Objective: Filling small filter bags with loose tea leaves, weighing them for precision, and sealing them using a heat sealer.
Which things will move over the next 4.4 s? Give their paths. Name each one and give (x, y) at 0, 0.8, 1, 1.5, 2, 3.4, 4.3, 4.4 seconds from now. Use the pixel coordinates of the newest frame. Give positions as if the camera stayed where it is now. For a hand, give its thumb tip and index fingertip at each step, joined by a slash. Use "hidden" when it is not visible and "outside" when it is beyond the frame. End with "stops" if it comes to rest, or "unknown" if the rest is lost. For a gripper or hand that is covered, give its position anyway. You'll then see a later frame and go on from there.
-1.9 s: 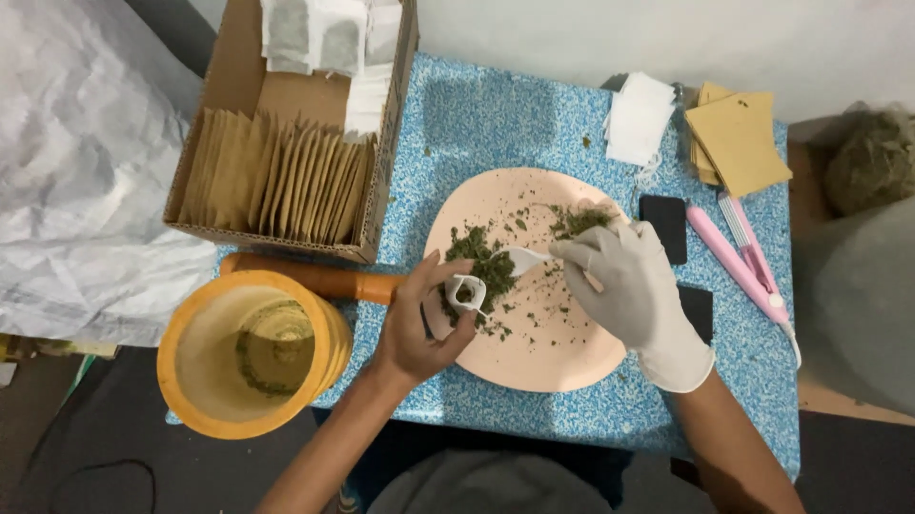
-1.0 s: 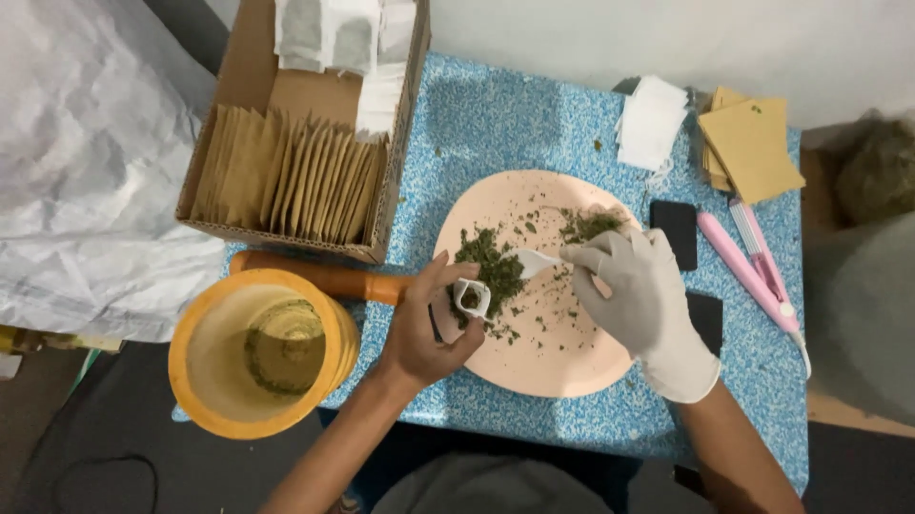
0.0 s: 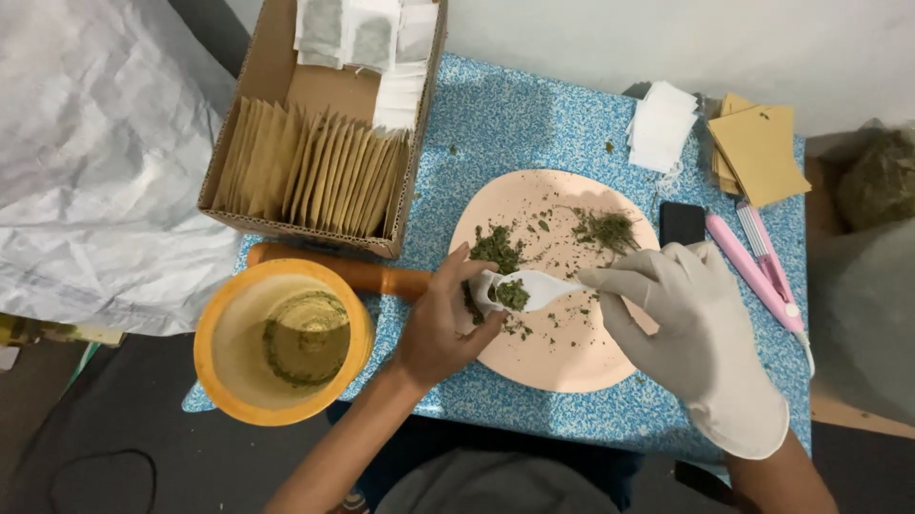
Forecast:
white drawstring filter bag: (485, 290) (483, 292) (481, 289) (481, 289) (483, 289) (498, 298) (509, 279) (505, 276)
white plastic spoon: (553, 287) (530, 288) (528, 286) (534, 289) (537, 285) (551, 245) (581, 266) (576, 272)
left hand: (505, 312)/(480, 252) (504, 313)/(476, 247) (501, 311)/(475, 246) (500, 309)/(473, 246) (496, 306)/(498, 263) (500, 313)/(474, 249) (515, 298)/(509, 251) (516, 296)/(495, 235)
right hand: (609, 280)/(581, 276) (584, 296)/(600, 321) (584, 304)/(600, 329) (577, 302)/(607, 314) (630, 304)/(617, 326) (595, 247)/(574, 244) (651, 265)/(618, 259) (640, 274)/(615, 268)

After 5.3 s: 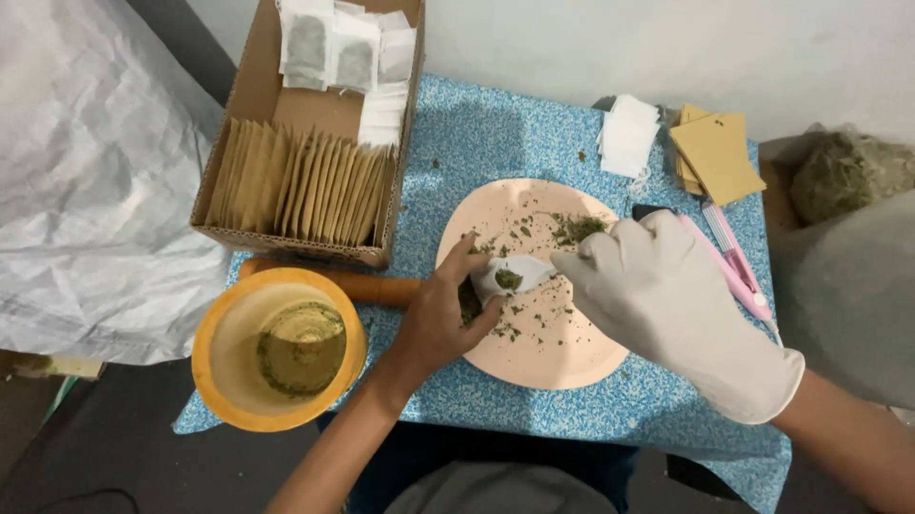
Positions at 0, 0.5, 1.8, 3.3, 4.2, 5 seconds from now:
white plastic spoon: (538, 271) (521, 277) (570, 251) (541, 280) (564, 265) (547, 272)
left hand: (501, 302)/(493, 258) (501, 304)/(496, 263) (490, 296)/(490, 259) (505, 299)/(486, 254) (494, 292)/(478, 243) (492, 299)/(465, 240)
right hand: (607, 242)/(605, 274) (586, 251)/(589, 278) (610, 235)/(600, 238) (577, 290)/(572, 278) (607, 271)/(594, 265) (603, 266)/(584, 265)

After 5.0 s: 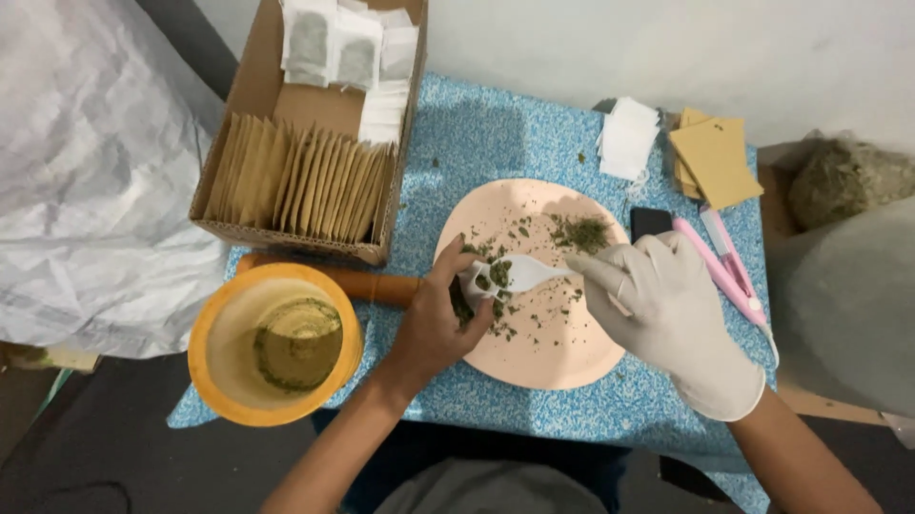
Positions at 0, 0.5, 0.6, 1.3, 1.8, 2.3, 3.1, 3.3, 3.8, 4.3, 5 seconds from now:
white drawstring filter bag: (479, 281) (480, 284) (478, 285) (475, 290) (476, 286) (475, 274) (510, 270) (545, 257) (568, 235) (566, 251) (561, 259)
white plastic spoon: (542, 273) (539, 273) (535, 273) (517, 278) (512, 276) (552, 277) (537, 326) stops
left hand: (487, 298)/(461, 239) (490, 305)/(462, 244) (490, 304)/(462, 242) (495, 310)/(468, 248) (493, 305)/(478, 254) (478, 290)/(459, 233) (492, 270)/(479, 195) (526, 243)/(529, 169) (553, 223)/(559, 223) (558, 230)/(555, 240) (550, 220)/(546, 241)
right hand: (597, 267)/(578, 267) (596, 268)/(587, 267) (586, 265)/(590, 267) (571, 257)/(591, 276) (582, 275)/(596, 297) (598, 292)/(597, 299) (512, 289)/(509, 255) (540, 265)/(546, 259) (568, 246)/(585, 250) (573, 245)/(576, 249) (565, 241)/(560, 237)

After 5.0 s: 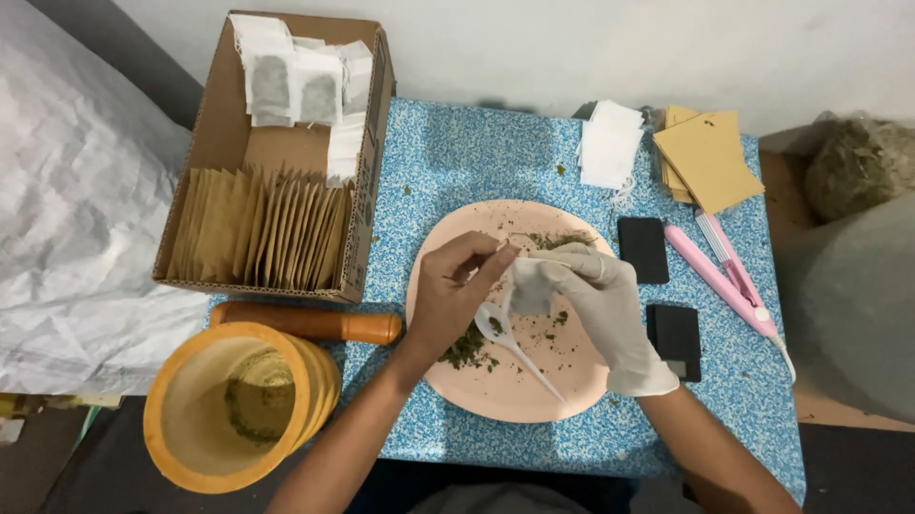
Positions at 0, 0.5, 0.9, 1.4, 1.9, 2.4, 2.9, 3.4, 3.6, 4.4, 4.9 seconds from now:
white drawstring filter bag: (532, 286) (542, 275) (544, 284) (531, 295) (530, 292) (527, 288) (513, 260) (518, 265) (519, 266) (641, 340) (699, 328)
left hand: (511, 248)/(511, 269) (460, 232)/(475, 234) (515, 278)/(515, 236) (540, 294)/(536, 281) (527, 282)/(529, 279) (532, 301)/(530, 289) (528, 284)/(515, 249) (533, 291)/(520, 254) (524, 272)/(524, 252) (639, 353)/(632, 321) (684, 318)/(676, 296)
right hand: (538, 264)/(533, 259) (548, 259)/(547, 257) (543, 267)/(542, 269) (538, 282)/(531, 274) (532, 287)/(526, 264) (571, 288)/(558, 240) (737, 384)/(706, 352) (744, 406)/(702, 366) (750, 408)/(701, 365) (651, 359)/(651, 350) (708, 340)/(728, 305)

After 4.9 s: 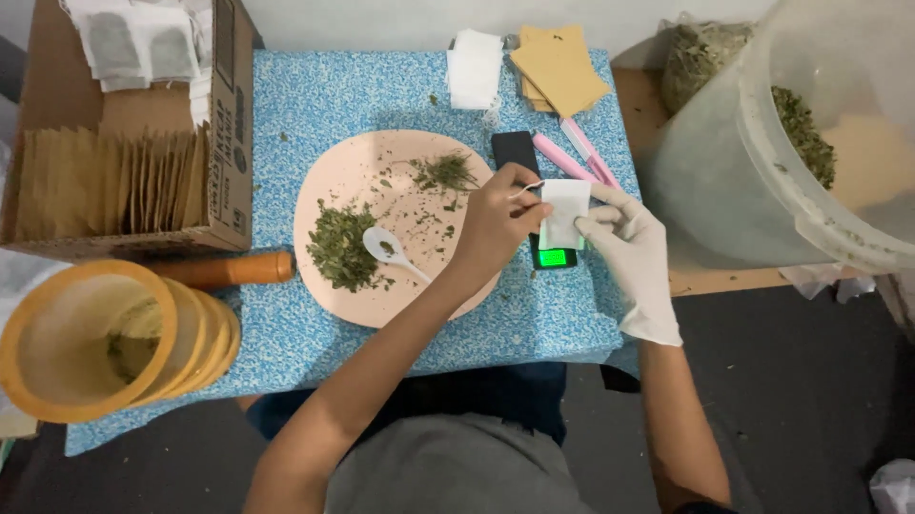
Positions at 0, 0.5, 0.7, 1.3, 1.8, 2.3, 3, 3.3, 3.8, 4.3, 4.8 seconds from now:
left hand: (549, 207)/(540, 190) (542, 208)/(530, 177) (536, 209)/(528, 181) (536, 211)/(526, 189) (535, 209)/(526, 197) (535, 210)/(526, 200) (539, 205)/(529, 198) (537, 207)/(529, 199) (540, 206)/(531, 197) (544, 207)/(531, 204) (534, 197)/(517, 200)
right hand: (573, 225)/(586, 191) (575, 220)/(583, 202) (571, 220)/(580, 202) (593, 214)/(591, 198) stops

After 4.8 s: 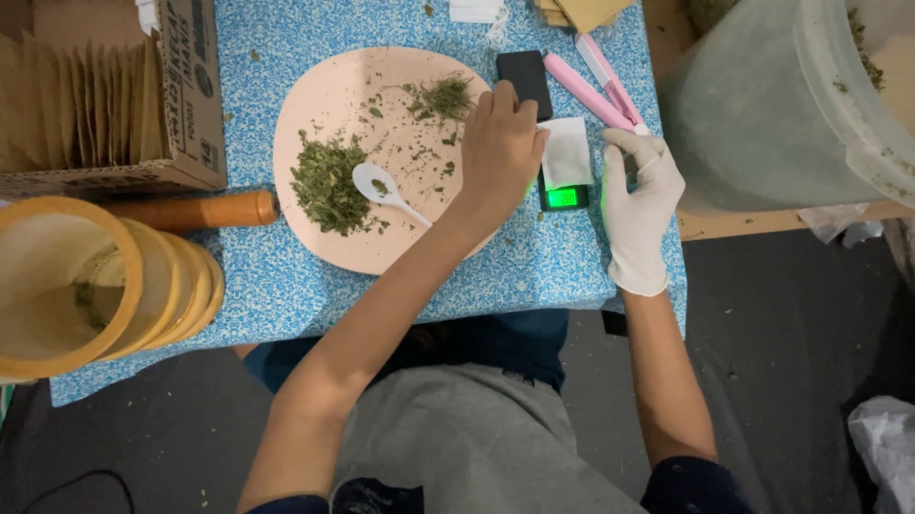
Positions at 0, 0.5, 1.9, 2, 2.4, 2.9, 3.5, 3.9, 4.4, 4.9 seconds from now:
white drawstring filter bag: (566, 151) (568, 154) outside outside outside outside outside outside outside hidden
right hand: (616, 149)/(605, 133) (591, 155)/(590, 147) outside outside outside outside outside outside outside outside

